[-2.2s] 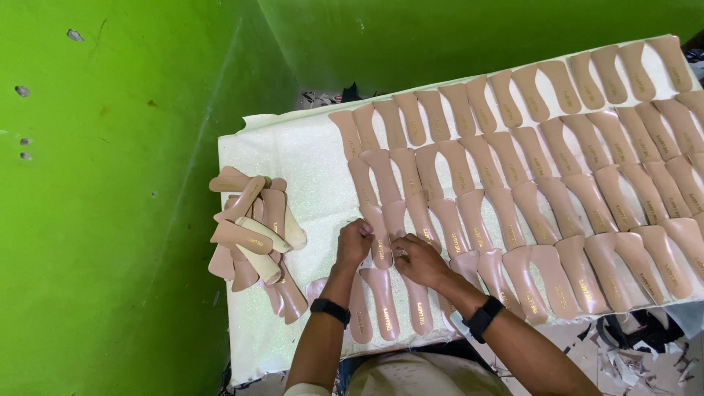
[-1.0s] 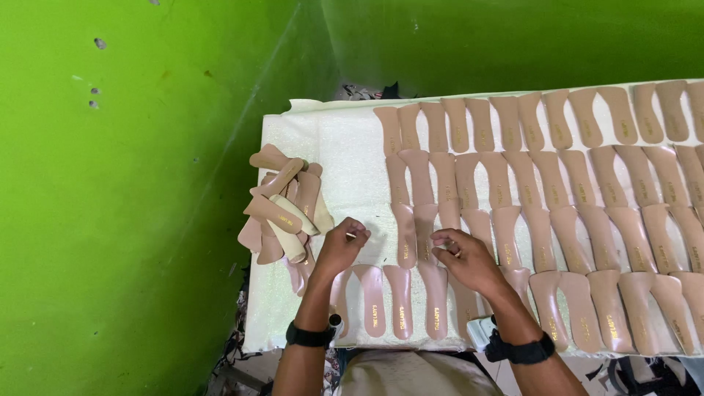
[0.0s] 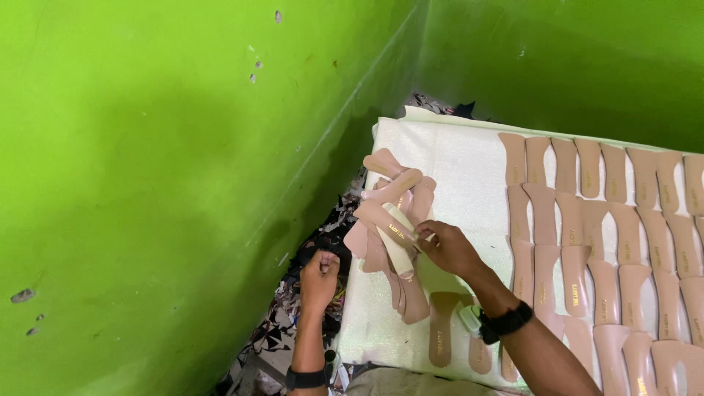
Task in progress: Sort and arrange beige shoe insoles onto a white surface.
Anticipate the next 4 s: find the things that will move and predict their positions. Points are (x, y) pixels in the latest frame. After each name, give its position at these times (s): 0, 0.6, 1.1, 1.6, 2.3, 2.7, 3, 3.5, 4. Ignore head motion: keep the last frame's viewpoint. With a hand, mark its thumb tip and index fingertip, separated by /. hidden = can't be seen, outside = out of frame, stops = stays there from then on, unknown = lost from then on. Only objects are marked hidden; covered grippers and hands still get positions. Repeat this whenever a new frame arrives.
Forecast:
beige insole with gold lettering: (385, 223) (380, 226) (381, 234) (397, 254) (459, 255) (467, 245) (491, 220) (502, 179) (507, 161)
left hand: (336, 259)/(334, 259) (317, 249)/(316, 250) (356, 251)/(357, 249) (399, 245)/(400, 258) (465, 259)/(454, 256) (472, 252)/(462, 252) (497, 230)/(493, 217) (507, 181)/(497, 163) (501, 171)/(499, 160)
right hand: (418, 243)/(417, 232) (397, 239)/(408, 240) (398, 253)/(406, 256) (417, 286)/(422, 280) (473, 294)/(472, 291) (485, 280)/(485, 277) (502, 259)/(501, 257) (516, 225)/(514, 217) (512, 186)/(526, 171)

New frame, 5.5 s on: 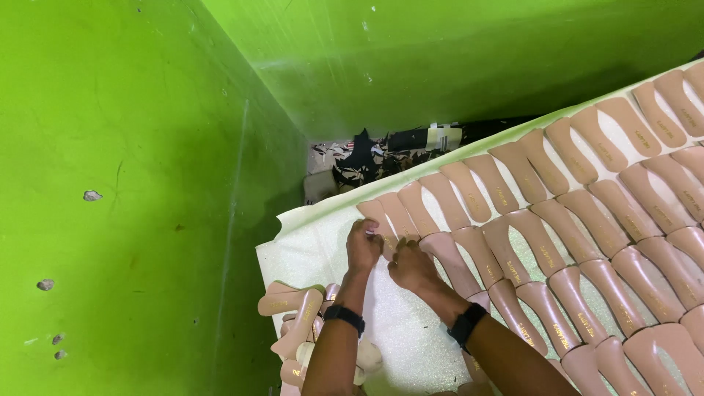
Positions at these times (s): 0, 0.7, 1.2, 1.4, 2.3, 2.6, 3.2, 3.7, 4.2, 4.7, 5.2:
beige insole with gold lettering: (303, 323) (303, 323) (303, 323) (303, 323) (303, 323) (303, 323) (301, 316) (295, 330) (290, 364) outside outside
left hand: (377, 237)/(376, 224) (376, 232)/(372, 220) (379, 229)/(369, 221) (373, 234)/(360, 225) outside/(271, 393) outside outside outside outside outside outside
right hand: (392, 264)/(401, 251) (412, 242)/(411, 245) (412, 242)/(405, 247) (411, 242)/(404, 246) (348, 333)/(346, 327) (331, 297)/(337, 289) (315, 301)/(316, 279) (313, 313)/(308, 310) (319, 346)/(316, 345) outside outside

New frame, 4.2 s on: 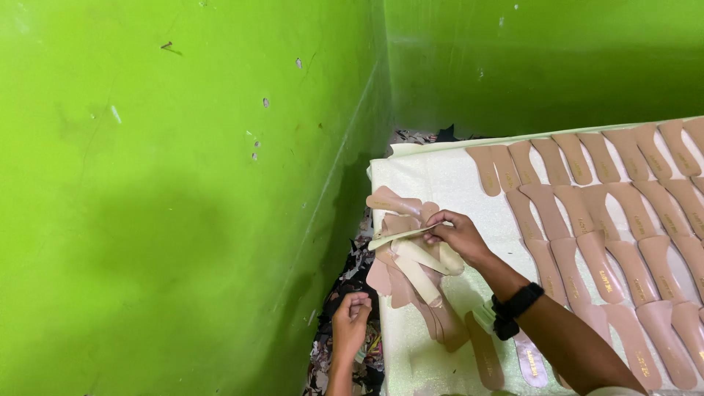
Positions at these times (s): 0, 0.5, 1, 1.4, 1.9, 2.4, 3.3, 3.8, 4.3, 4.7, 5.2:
beige insole with gold lettering: (404, 234) (435, 283) (495, 285) (522, 280) (539, 271) (522, 264) (507, 219) (501, 215) stops
left hand: (368, 303)/(367, 298) (416, 270)/(420, 271) (473, 279)/(472, 285) (502, 271)/(501, 280) (537, 280)/(534, 276) (521, 276)/(518, 271) (501, 232)/(491, 221) (492, 226)/(485, 218) stops
right hand: (433, 227)/(428, 226) (467, 288)/(464, 286) (519, 306)/(513, 305) (551, 309)/(547, 313) (567, 305)/(565, 313) (551, 302)/(547, 290) (527, 270)/(523, 255) (504, 270)/(502, 250) (502, 267)/(500, 248) stops

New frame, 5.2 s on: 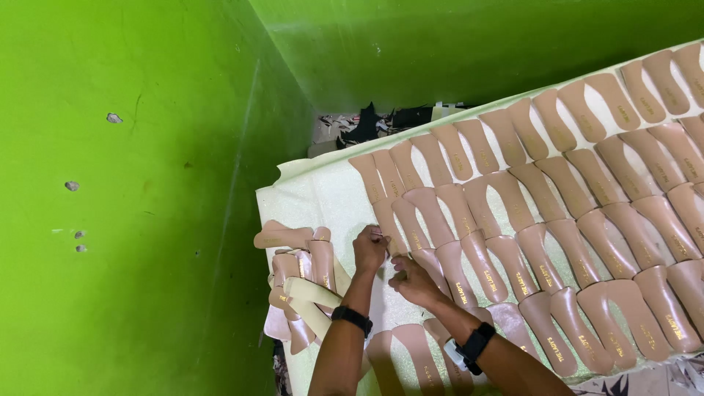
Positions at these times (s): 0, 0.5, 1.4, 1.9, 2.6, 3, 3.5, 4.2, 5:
beige insole with cream underside: (315, 293) (315, 293) (315, 293) (315, 293) (315, 293) (315, 293) (305, 273) (331, 313) (420, 382)
left hand: (388, 237)/(381, 232) (388, 237)/(383, 233) (390, 240)/(381, 235) (386, 240)/(377, 233) (249, 349)/(248, 342) (233, 366)/(233, 359) (228, 370)/(229, 362) (311, 365)/(303, 346) outside/(386, 393)
right hand: (392, 283)/(394, 261) (394, 281)/(395, 263) (397, 282)/(396, 263) (394, 284)/(392, 265) (378, 268)/(373, 262) (325, 291)/(324, 278) (295, 296)/(309, 295) (320, 334)/(326, 334) (457, 386)/(453, 377)

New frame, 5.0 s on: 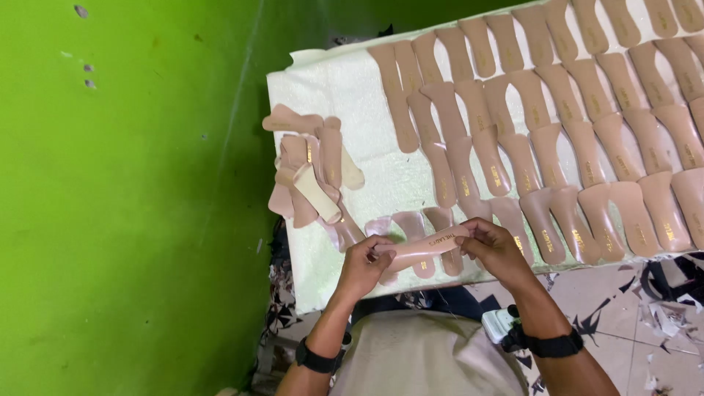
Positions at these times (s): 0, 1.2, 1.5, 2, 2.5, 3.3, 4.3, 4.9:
beige insole with cream underside: (421, 249) (439, 250) (425, 236) (403, 207) (404, 190) (417, 174) stops
left hand: (392, 254)/(392, 245) (420, 241)/(413, 237) (404, 226)/(396, 218) (382, 196)/(369, 181) (400, 181)/(402, 187) (418, 174)/(418, 161) (420, 171)/(418, 144) (422, 164)/(420, 143)
right hand: (460, 241)/(457, 236) (489, 259)/(491, 257) (472, 245)/(470, 246) (442, 222)/(441, 220) (436, 213)/(435, 211) (441, 197)/(442, 195) stops

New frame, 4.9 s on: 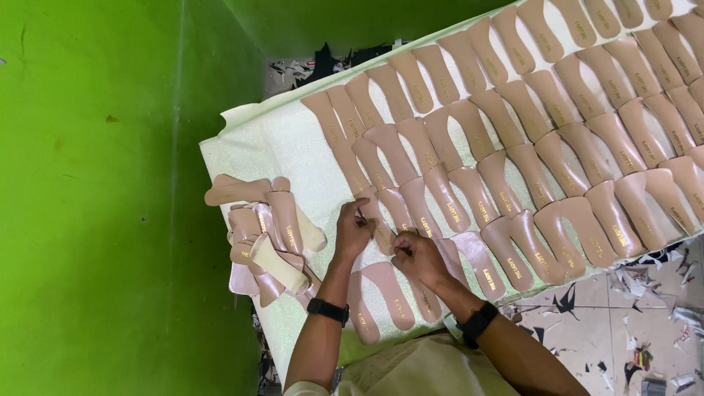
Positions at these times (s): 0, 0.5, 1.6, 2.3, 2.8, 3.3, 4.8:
left hand: (374, 221)/(368, 199) (368, 221)/(366, 203) (371, 224)/(368, 207) (356, 223)/(351, 212) (310, 270)/(308, 259) (360, 330)/(358, 320) (413, 304)/(409, 291)
right hand: (396, 251)/(397, 246) (396, 251)/(396, 244) (398, 255)/(399, 250) (414, 246)/(410, 241) (435, 254)/(434, 246) (443, 314)/(435, 303) (431, 306)/(438, 303)

